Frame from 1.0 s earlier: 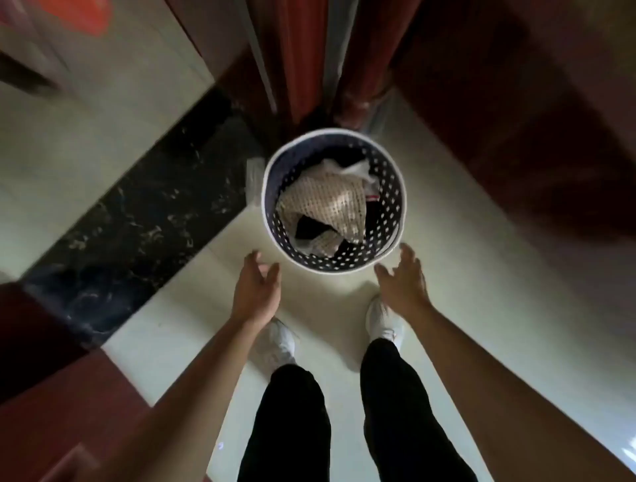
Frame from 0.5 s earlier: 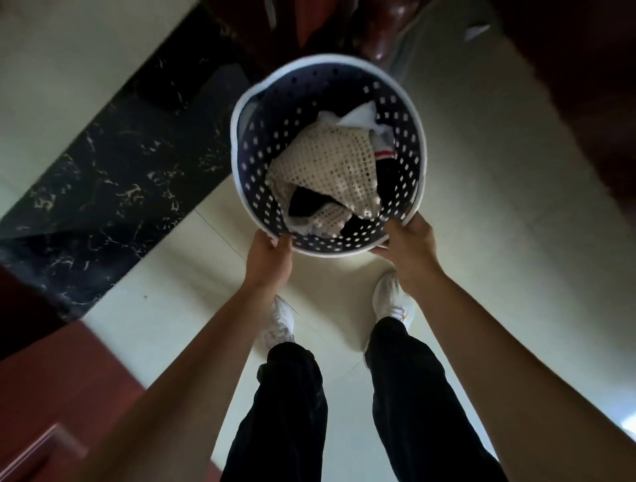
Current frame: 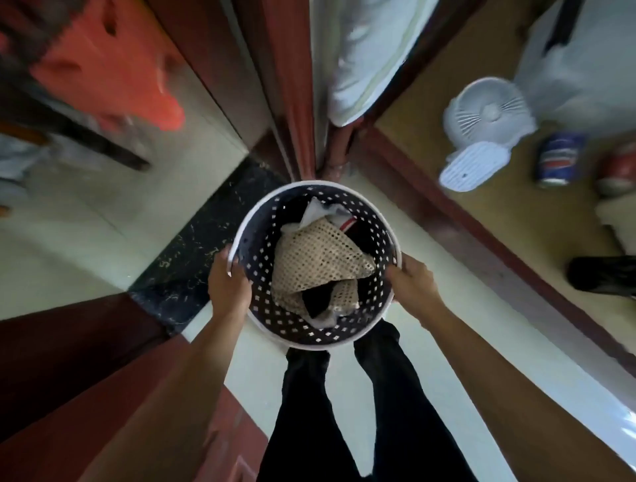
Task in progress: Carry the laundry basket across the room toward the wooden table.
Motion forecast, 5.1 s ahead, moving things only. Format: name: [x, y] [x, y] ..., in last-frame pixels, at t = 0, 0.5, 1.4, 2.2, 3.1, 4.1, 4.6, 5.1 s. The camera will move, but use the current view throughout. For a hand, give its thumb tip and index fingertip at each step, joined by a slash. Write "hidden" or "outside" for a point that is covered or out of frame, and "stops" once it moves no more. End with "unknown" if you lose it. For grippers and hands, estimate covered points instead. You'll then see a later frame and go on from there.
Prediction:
round perforated laundry basket with clothes: [314, 265] [384, 349] outside hidden hidden hidden hidden outside
left hand: [235, 261]/[231, 247] [252, 318]/[250, 312] outside unknown
right hand: [388, 268]/[379, 270] [561, 433]/[578, 419] unknown

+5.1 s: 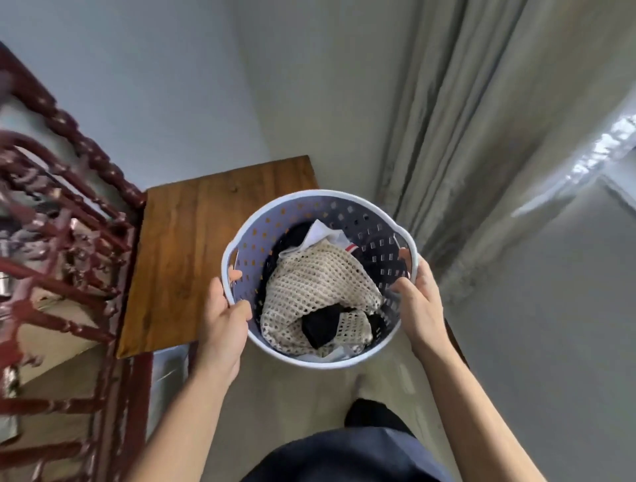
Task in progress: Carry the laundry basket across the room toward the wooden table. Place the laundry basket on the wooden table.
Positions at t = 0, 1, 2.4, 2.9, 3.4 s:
round perforated laundry basket with clothes: [319, 279] [188, 179] [171, 159] stops
left hand: [245, 310]/[244, 275] [144, 206]/[139, 184] [143, 196]/[121, 183] [158, 181]/[156, 182] [146, 199]/[137, 207]
right hand: [394, 290]/[390, 257] [237, 181]/[240, 167] [215, 158]/[223, 143] [196, 164]/[205, 154] [165, 183]/[181, 170]

